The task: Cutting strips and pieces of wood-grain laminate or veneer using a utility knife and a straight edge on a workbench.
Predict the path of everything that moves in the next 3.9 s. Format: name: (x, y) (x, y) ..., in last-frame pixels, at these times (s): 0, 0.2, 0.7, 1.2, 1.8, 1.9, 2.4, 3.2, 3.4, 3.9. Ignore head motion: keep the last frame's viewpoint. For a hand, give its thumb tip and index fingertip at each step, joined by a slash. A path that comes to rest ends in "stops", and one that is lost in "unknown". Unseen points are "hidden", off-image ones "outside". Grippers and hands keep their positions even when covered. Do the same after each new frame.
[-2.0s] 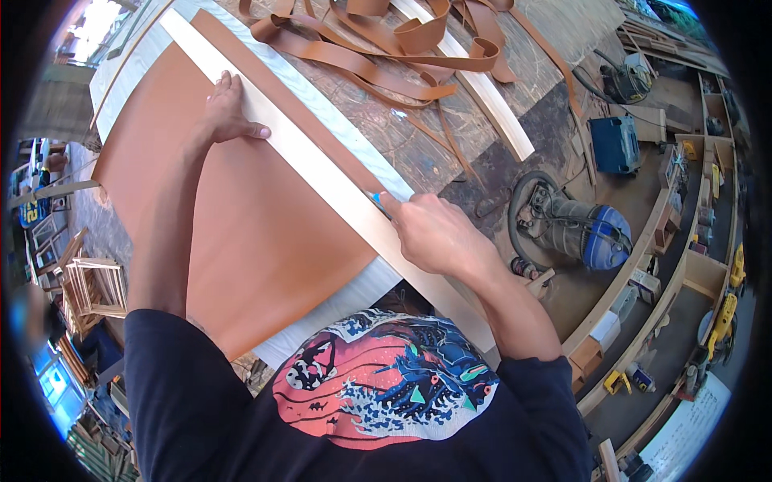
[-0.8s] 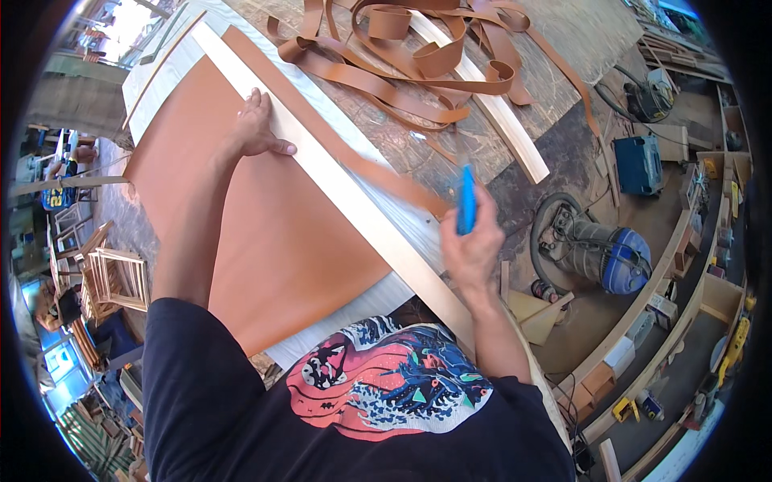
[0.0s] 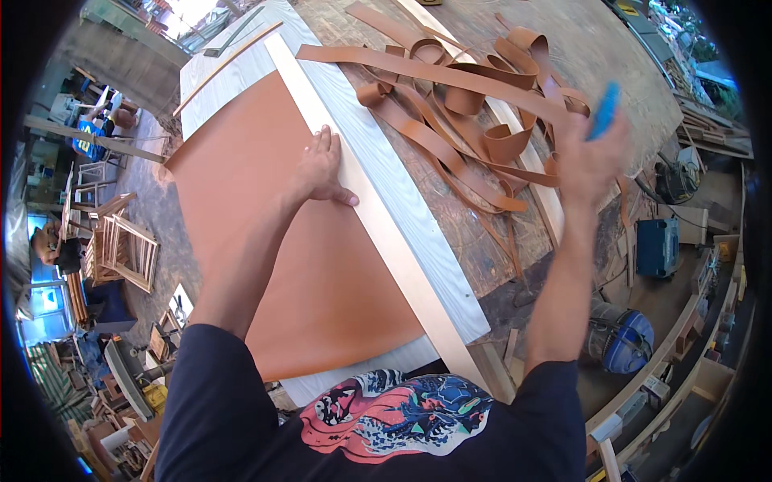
blue utility knife: (603, 112) (378, 83) (300, 61) (296, 59) (314, 53) (317, 52) (403, 127) (497, 130) stops
large brown sheet: (296, 241) (296, 241) (296, 241) (296, 241) (296, 241) (296, 241) (296, 241) (304, 205) (305, 202) (339, 177)
long brown strip: (440, 74) (448, 81) (448, 81) (444, 80) (443, 76) (452, 80) (460, 72) stops
wide pale wooden straightedge: (368, 211) (359, 197) (334, 150) (334, 150) (334, 150) (334, 150) (355, 183) (400, 164) (413, 144) (484, 116)
right hand: (574, 116)/(600, 102) (385, 109)/(394, 73) (306, 78)/(307, 73) (307, 74)/(308, 70) (314, 74)/(313, 69) (331, 63)/(331, 49) (416, 146)/(401, 117) (426, 219)/(436, 191) (438, 194)/(449, 170) (459, 216)/(476, 191)

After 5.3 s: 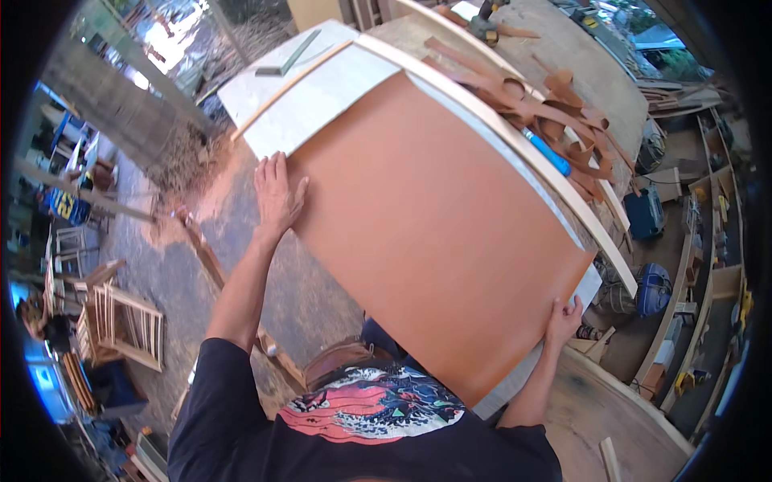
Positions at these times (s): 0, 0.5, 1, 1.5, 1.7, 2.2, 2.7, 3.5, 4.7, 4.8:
large brown sheet: (428, 229) (436, 209) (449, 219) (428, 215) (423, 212) (411, 231) (402, 233) stops
metal try square: (296, 55) (296, 55) (296, 55) (296, 55) (296, 55) (296, 55) (296, 55) (260, 65) (417, 381) (415, 386)
thin short wooden slat: (287, 86) (287, 86) (287, 86) (287, 86) (287, 86) (289, 89) (273, 98) (266, 108) stops
left hand: (301, 179)/(274, 154) (314, 135)/(309, 140) (298, 167)/(299, 160) (287, 162)/(289, 151) (280, 154)/(279, 143) (254, 125)/(253, 119) (250, 140)/(251, 135) (249, 78)/(251, 71) (372, 371)/(385, 363) (372, 376)/(385, 368)
right hand: (561, 302)/(578, 297) (555, 304)/(565, 304) (511, 377)/(517, 381) (493, 373)/(503, 378) (485, 377)/(505, 389) (424, 380)/(445, 398) (373, 350)/(395, 371) (328, 378)/(342, 388) (419, 385)/(428, 373) (419, 385)/(428, 374)

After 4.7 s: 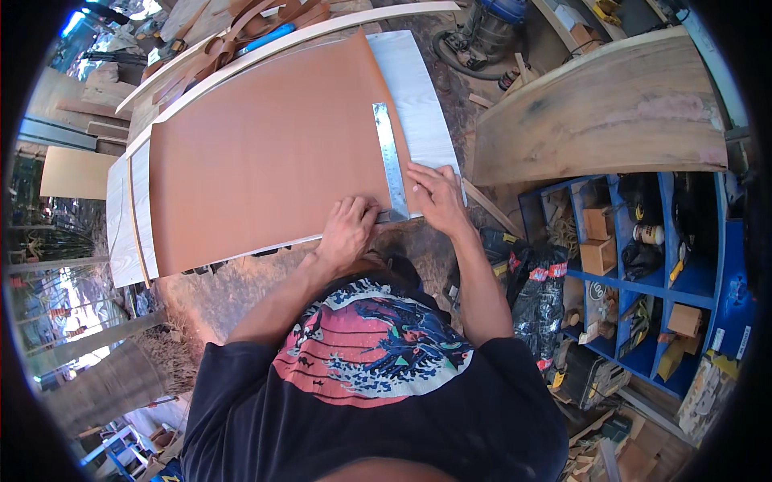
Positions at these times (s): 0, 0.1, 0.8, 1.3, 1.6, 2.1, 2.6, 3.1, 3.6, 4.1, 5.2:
metal try square: (391, 169) (396, 173) (410, 169) (417, 176) (413, 176) (408, 184) (404, 181) (401, 181) (401, 180) (407, 179) (468, 111)
left hand: (379, 229)/(376, 210) (386, 232)/(382, 213) (391, 236)/(397, 212) (301, 161)/(296, 143) (384, 137)/(373, 100) (397, 157)/(389, 106) (392, 157)/(388, 108) (392, 154)/(384, 104) (381, 91)/(377, 66) (387, 83)/(379, 57) (169, 244)/(168, 242)
right hand: (419, 188)/(411, 173) (419, 188)/(411, 173) (405, 221)/(401, 234) (412, 227)/(409, 237) (410, 225)/(407, 237) (404, 228)/(402, 236) (400, 229)/(398, 229) (397, 226)/(394, 227) (397, 229)/(394, 232) (403, 233)/(401, 235) (429, 154)/(433, 151)

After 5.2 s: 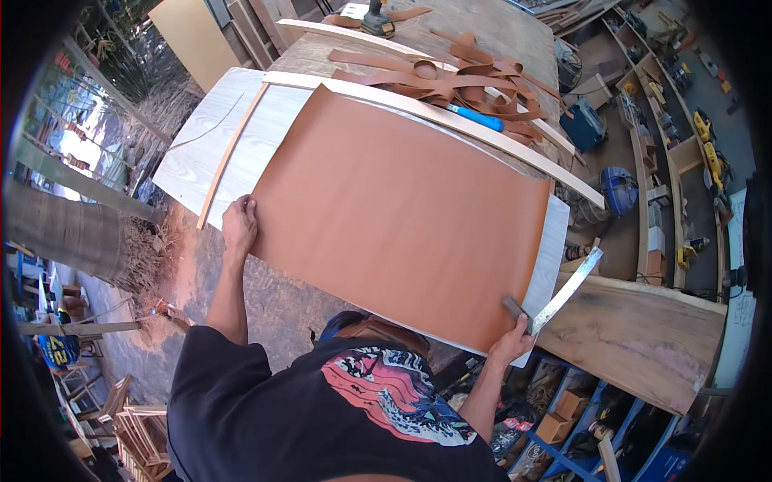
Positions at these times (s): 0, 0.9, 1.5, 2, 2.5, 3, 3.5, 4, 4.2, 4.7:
metal try square: (562, 296) (549, 284) (474, 218) (506, 219) (519, 224) stops
left hand: (251, 201)/(249, 196) (477, 324)/(508, 308) (461, 146)/(444, 169) (520, 175)/(508, 173) (530, 183)/(524, 176) (531, 187)/(525, 177) (530, 186)/(523, 174) (520, 176)/(523, 173) (521, 183)/(524, 175) (521, 184)/(524, 175)
right hand: (525, 315)/(526, 312) (487, 324)/(496, 311) (478, 284)/(501, 265) (495, 292)/(507, 280) (504, 297)/(512, 288) stops

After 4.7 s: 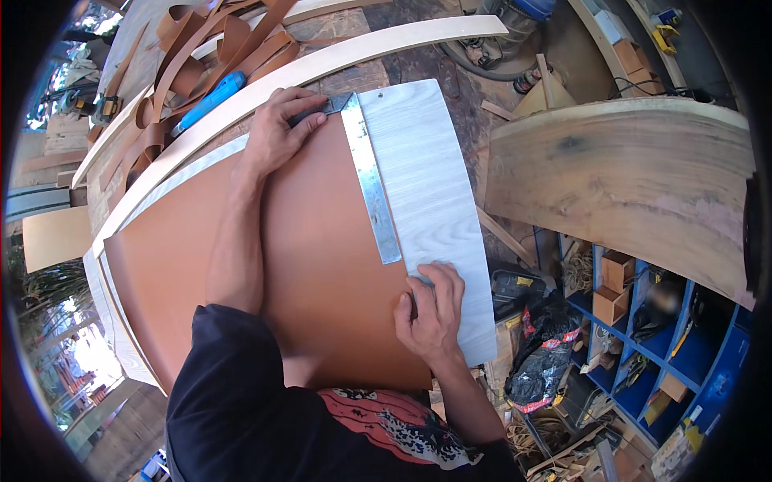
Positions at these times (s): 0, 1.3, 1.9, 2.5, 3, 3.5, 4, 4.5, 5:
large brown sheet: (268, 263) (268, 263) (268, 263) (268, 263) (268, 263) (260, 237) (236, 265) (215, 282) (215, 282)
metal try square: (370, 174) (369, 176) (276, 153) (200, 373) (160, 334) (218, 282) (211, 305) (169, 250) (156, 243)
left hand: (325, 119)/(323, 101) (322, 121)/(324, 105) (192, 163)/(180, 152) (243, 409)/(251, 401) (188, 384)/(181, 374) (155, 298)/(159, 294) (147, 305)/(146, 300) stops
right hand: (408, 295)/(413, 280) (407, 297)/(413, 281) (403, 288)/(409, 269) (339, 359)/(339, 327) (213, 348)/(214, 339) (239, 290)/(241, 285) (233, 305)/(235, 288) (156, 217)/(150, 202) (138, 213)/(131, 204)

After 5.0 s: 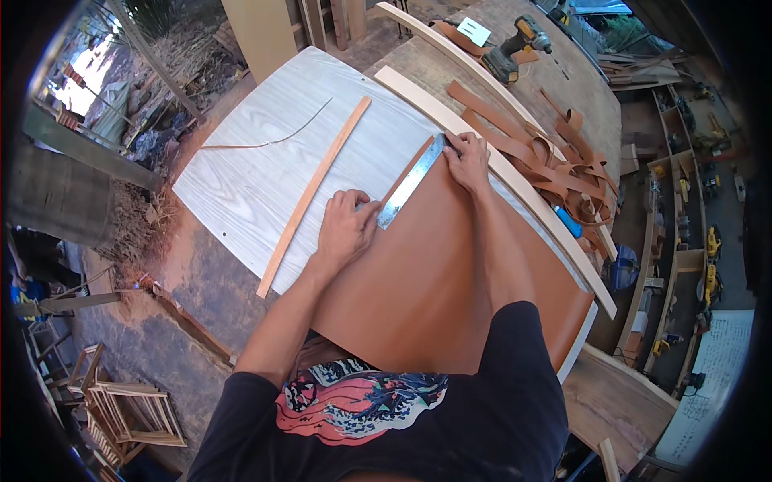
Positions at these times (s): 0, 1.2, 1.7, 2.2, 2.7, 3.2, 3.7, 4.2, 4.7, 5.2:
metal try square: (414, 177) (414, 174) (415, 173) (414, 171) (415, 168) (406, 173) (405, 174) (415, 171) (424, 160) (424, 159)
wooden pencil: hidden hidden hidden hidden hidden hidden hidden (457, 143) (405, 174) (399, 173)
left hand: (375, 216)/(378, 205) (381, 226)/(374, 206) (382, 226)/(379, 203) (383, 228)/(385, 214) (429, 245)/(406, 212) (426, 243)/(403, 211) (426, 243)/(405, 213) (433, 246)/(411, 212) stops
right hand: (445, 151)/(445, 135) (462, 155)/(455, 146) (472, 152)/(466, 139) (465, 152)/(459, 145) (465, 149)/(458, 145) (489, 152)/(479, 135) unknown

